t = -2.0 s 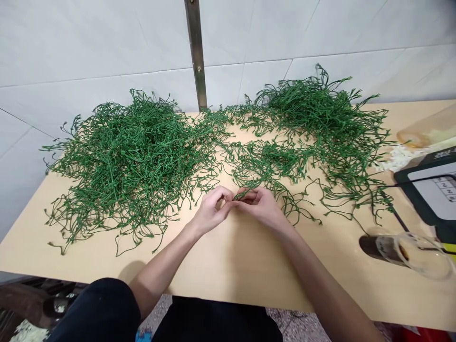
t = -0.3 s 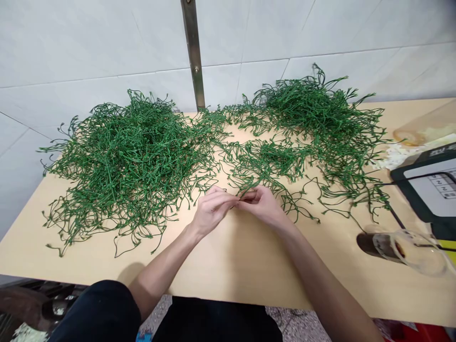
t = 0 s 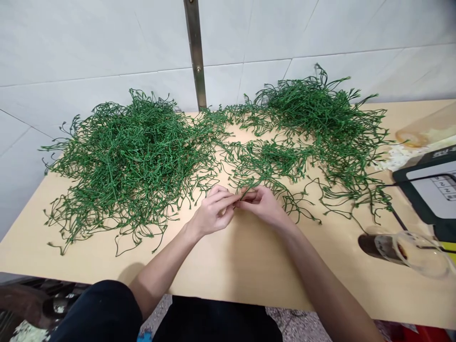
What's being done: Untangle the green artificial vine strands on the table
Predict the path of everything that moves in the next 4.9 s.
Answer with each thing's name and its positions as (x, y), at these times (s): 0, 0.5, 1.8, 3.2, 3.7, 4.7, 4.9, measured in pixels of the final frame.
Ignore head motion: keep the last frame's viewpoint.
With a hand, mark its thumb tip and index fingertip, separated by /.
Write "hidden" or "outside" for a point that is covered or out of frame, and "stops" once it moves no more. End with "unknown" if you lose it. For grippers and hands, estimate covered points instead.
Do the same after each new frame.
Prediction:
left hand: (234, 203)/(245, 198) (230, 200)/(234, 200) (237, 201)/(232, 209) (228, 194)/(230, 193) (211, 183)/(212, 178) (231, 196)/(237, 199) (231, 195)/(237, 197)
right hand: (232, 207)/(239, 195) (232, 207)/(239, 197) (234, 194)/(244, 192) (231, 202)/(241, 191) (243, 197)/(243, 192) (238, 189)/(246, 202) (238, 190)/(245, 201)

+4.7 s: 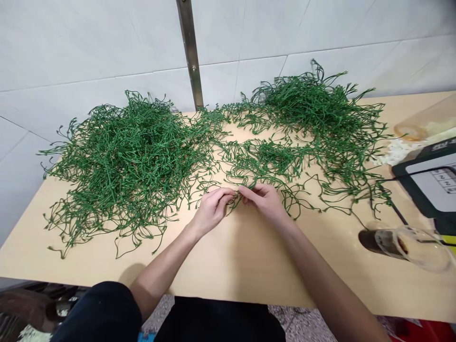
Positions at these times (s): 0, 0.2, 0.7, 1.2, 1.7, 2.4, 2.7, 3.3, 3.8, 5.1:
left hand: (230, 195)/(236, 198) (230, 195)/(236, 196) (235, 198)/(237, 199) (230, 199)/(236, 199) (231, 205)/(237, 205) (232, 202)/(238, 199) (232, 202)/(238, 196) (235, 203)/(240, 202) (238, 200)/(232, 202) (237, 199)/(236, 199)

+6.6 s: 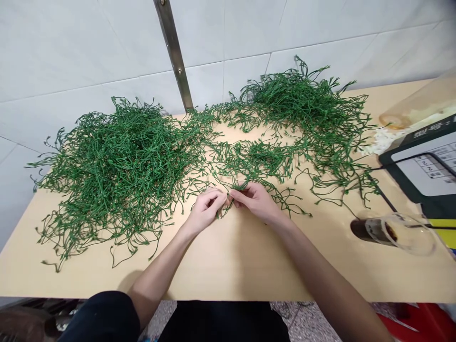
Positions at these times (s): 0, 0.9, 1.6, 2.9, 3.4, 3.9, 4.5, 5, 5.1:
left hand: (228, 194)/(226, 210) (228, 198)/(230, 194) (225, 197)/(229, 198) (223, 196)/(228, 194) (226, 198)/(229, 192) (225, 196)/(227, 195) (231, 202)/(228, 203) (225, 201)/(235, 194) (224, 200)/(232, 194)
right hand: (226, 192)/(233, 201) (226, 192)/(233, 200) (227, 191)/(234, 199) (226, 191)/(238, 200) (226, 191)/(235, 197) (226, 197)/(230, 194) stops

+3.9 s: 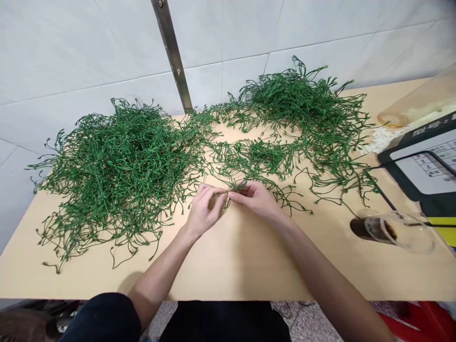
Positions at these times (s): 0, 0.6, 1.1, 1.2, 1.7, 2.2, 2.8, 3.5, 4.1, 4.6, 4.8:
left hand: (225, 197)/(227, 195) (231, 202)/(227, 203) (225, 201)/(234, 194) (224, 200)/(232, 194) (226, 200)/(228, 194) (224, 198)/(232, 199) (224, 197)/(228, 195) (223, 198)/(224, 198) (224, 199)/(222, 205) (228, 200)/(225, 206) (231, 205)/(231, 205)

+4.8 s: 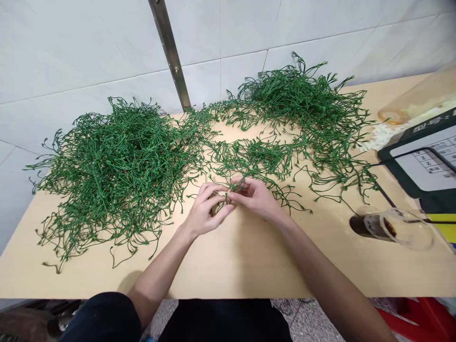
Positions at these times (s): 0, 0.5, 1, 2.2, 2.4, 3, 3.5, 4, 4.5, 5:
small bunch of green artificial vine strands: (231, 189) (232, 188) (231, 190) (250, 180) (250, 181) (253, 180) (239, 188) (233, 188) stops
left hand: (230, 204)/(230, 203) (228, 212)/(234, 199) (222, 195)/(227, 191) (227, 203)/(230, 201) (220, 195)/(219, 195) (212, 189)/(211, 179) (228, 200)/(230, 191) (219, 195)/(226, 188) (221, 194)/(223, 194) (223, 195)/(224, 194)
right hand: (225, 198)/(229, 186) (227, 197)/(231, 188) (224, 200)/(228, 186) (242, 180)/(243, 176) (243, 181)/(244, 176) (246, 179)/(247, 176) (234, 194)/(233, 189) (229, 188)/(236, 192) (227, 194)/(232, 192) (228, 188)/(235, 194)

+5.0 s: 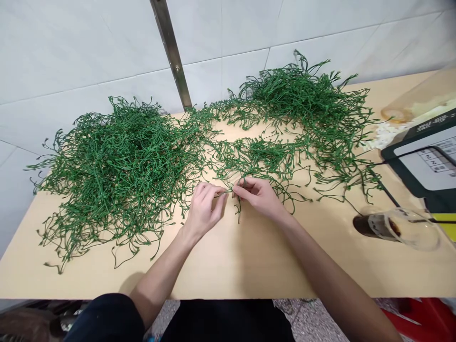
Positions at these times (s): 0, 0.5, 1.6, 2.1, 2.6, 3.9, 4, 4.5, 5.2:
left hand: (225, 195)/(226, 194) (225, 195)/(230, 189) (225, 195)/(228, 193) (227, 197)/(228, 196) (227, 202)/(235, 199) (226, 196)/(226, 194) (225, 196)/(225, 196) (226, 196)/(225, 202) (223, 198)/(227, 202)
right hand: (231, 188)/(237, 194) (229, 191)/(234, 196) (227, 196)/(233, 201) (228, 193)/(235, 197) (229, 193)/(235, 197) stops

